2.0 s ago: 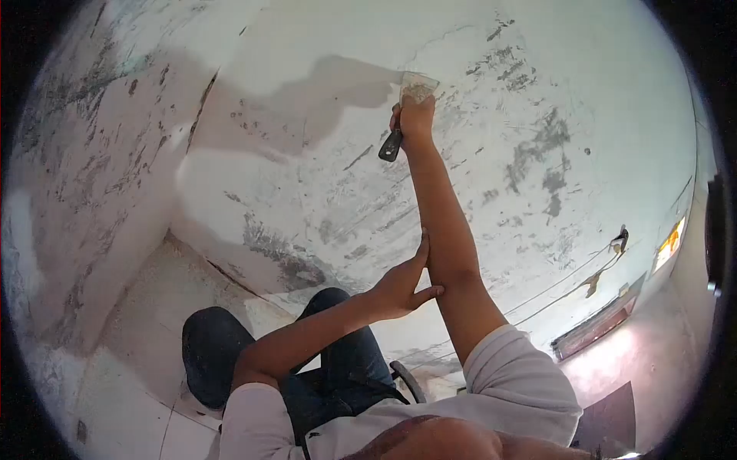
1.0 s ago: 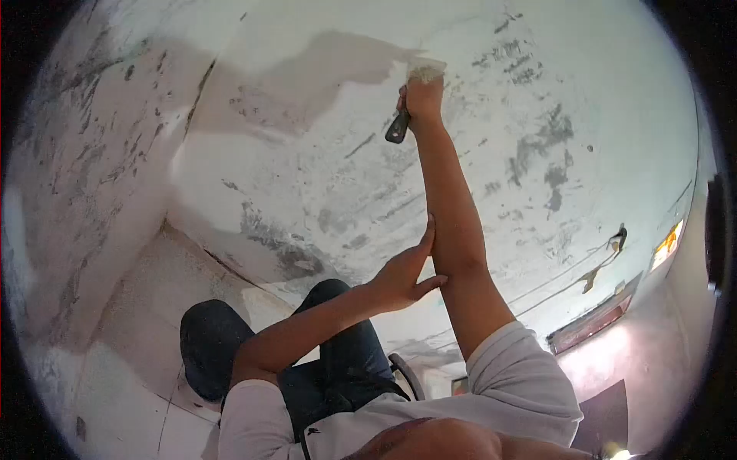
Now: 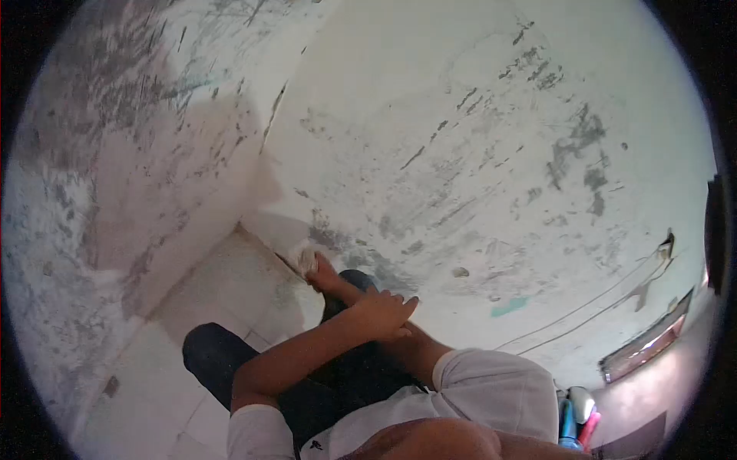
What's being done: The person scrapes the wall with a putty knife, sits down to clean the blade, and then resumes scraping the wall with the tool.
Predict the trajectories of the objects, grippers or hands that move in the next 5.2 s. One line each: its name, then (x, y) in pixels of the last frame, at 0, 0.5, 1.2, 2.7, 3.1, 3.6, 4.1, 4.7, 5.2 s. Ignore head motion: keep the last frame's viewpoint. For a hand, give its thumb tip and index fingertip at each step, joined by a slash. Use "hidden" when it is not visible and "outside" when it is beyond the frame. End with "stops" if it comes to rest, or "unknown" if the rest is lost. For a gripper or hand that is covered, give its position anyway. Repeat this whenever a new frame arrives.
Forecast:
putty knife with black handle: (307, 263) (289, 342) (299, 340) (401, 321) (403, 322) (408, 329) (437, 288) (551, 105) (535, 88)
left hand: (408, 334)/(409, 302) (300, 322)/(299, 313) (305, 347)/(294, 328) (409, 327)/(404, 320) (403, 329)/(403, 317) (409, 331)/(413, 316) (409, 295)/(407, 276) (326, 284)/(322, 281) (303, 292)/(302, 291)
right hand: (307, 275)/(306, 255) (245, 322)/(239, 305) (298, 339)/(296, 333) (402, 324)/(402, 317) (407, 330)/(407, 321) (410, 330)/(410, 320) (448, 269)/(442, 270) (597, 113)/(577, 110) (570, 81)/(560, 90)

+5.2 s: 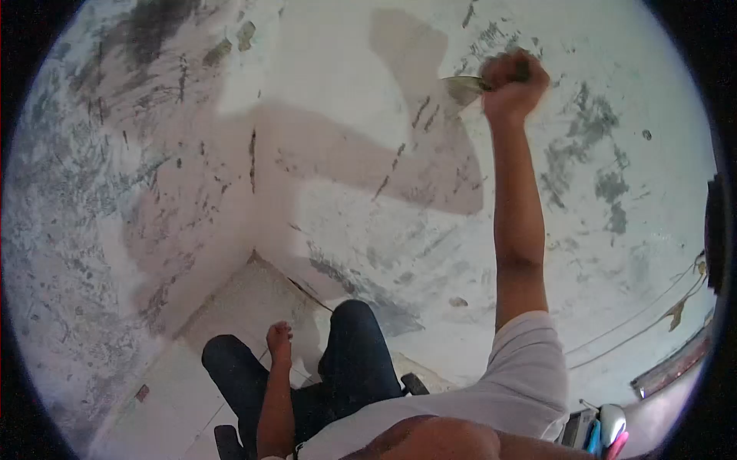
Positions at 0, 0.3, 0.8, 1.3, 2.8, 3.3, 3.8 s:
putty knife with black handle: (484, 83) (512, 92) (499, 89) (475, 95) (498, 90) (486, 67) (484, 65)
left hand: (285, 325)/(286, 324) (292, 326)/(291, 323) (297, 326)/(296, 321) (300, 325)/(298, 320) (305, 328)/(304, 323) (305, 326)/(304, 323) (306, 334)/(305, 328)
right hand: (536, 57)/(524, 75) (579, 92)/(549, 97) (558, 80)/(531, 91) (520, 66)/(506, 87) (576, 111)/(525, 95) (531, 49)/(503, 52) (520, 42)/(512, 65)

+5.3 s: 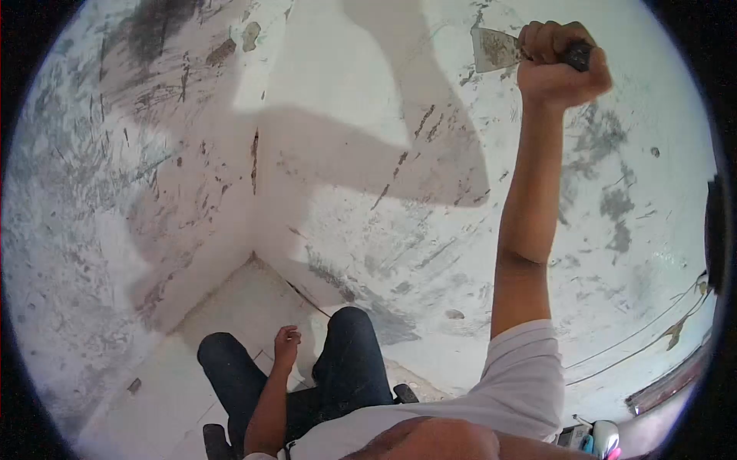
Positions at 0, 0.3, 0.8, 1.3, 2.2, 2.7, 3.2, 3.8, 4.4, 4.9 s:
putty knife with black handle: (524, 51) (491, 48) (499, 50) (505, 47) (489, 13) (495, 15) (305, 241) (296, 352) (288, 361) (286, 361)
left hand: (298, 330)/(297, 326) (300, 334)/(298, 328) (300, 335)/(299, 330) (299, 335)/(297, 329) (295, 333)/(293, 326) (296, 331)/(293, 325) (303, 332)/(307, 336) (297, 345)/(300, 347) (331, 415)/(332, 404) (369, 449)/(383, 443)
right hand: (588, 50)/(564, 60) (547, 20)/(530, 36) (547, 14)/(534, 36) (569, 25)/(541, 34) outside outside/(527, 1) (291, 237)/(299, 242) (291, 337)/(291, 339) (284, 354)/(285, 354) (282, 359)/(280, 358)

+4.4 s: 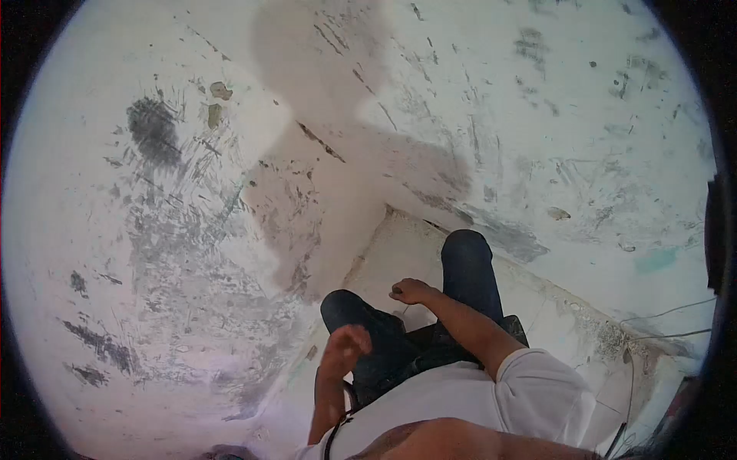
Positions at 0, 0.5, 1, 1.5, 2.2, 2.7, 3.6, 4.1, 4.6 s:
putty knife with black handle: (398, 301) (396, 301) (394, 294) (395, 297) (398, 309) (406, 298) (408, 296) (411, 296) (387, 237)
left hand: (352, 351)/(361, 340) (307, 378)/(332, 381) (279, 329)/(301, 340) (306, 358)/(348, 337) (341, 382)/(338, 370) (310, 390)/(301, 383) (289, 379)/(283, 377) (284, 376)/(277, 371) (253, 349)/(263, 340)
right hand: (391, 296)/(398, 295) (388, 301)/(392, 300) (386, 290)/(394, 291) (388, 294)/(395, 293) (396, 308)/(402, 303) (395, 299)/(404, 294) (398, 297)/(404, 292) (402, 297)/(407, 294) (387, 209)/(391, 220)

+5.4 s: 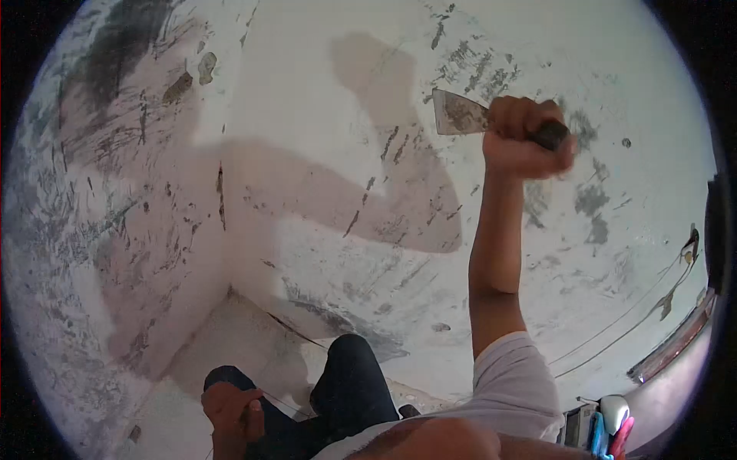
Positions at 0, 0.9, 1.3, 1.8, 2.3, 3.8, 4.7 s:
putty knife with black handle: (495, 120) (462, 115) (476, 115) (475, 115) (477, 112) (455, 84) (492, 74)
left hand: (258, 398)/(256, 395) (258, 394)/(259, 392) (260, 398)/(260, 394) (264, 391)/(266, 387) (272, 383)/(274, 379) (278, 391)/(279, 386) (279, 391)/(280, 388)
right hand: (579, 141)/(533, 130) (504, 77)/(496, 117) (521, 95)/(501, 124) (508, 78)/(497, 96) (523, 95)/(509, 115) (479, 47)/(469, 63) (495, 32)/(489, 49)

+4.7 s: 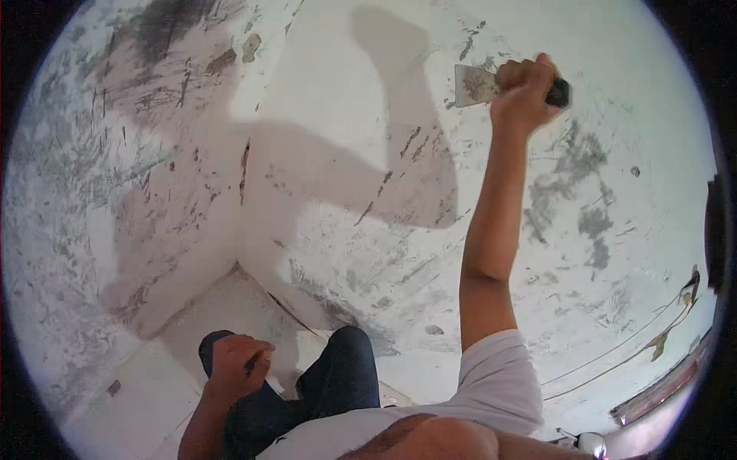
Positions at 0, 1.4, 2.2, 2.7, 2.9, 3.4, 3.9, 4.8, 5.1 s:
putty knife with black handle: (507, 86) (505, 71) (477, 59) (473, 51) (477, 49) (478, 42) (484, 36) (472, 53) (504, 48)
left hand: (268, 354)/(270, 350) (269, 349)/(270, 346) (268, 347)/(269, 344) (272, 351)/(273, 345) (272, 351)/(273, 346) (274, 353)/(275, 349) (273, 355)/(273, 352) (261, 355)/(260, 349) (243, 356)/(245, 353)
right hand: (513, 49)/(507, 64) (509, 35)/(502, 49) (499, 20)/(495, 37) (485, 7)/(486, 25) (506, 10)/(511, 28) (493, 5)/(495, 17) outside/(490, 13) (473, 18)/(484, 32) (496, 4)/(503, 19)

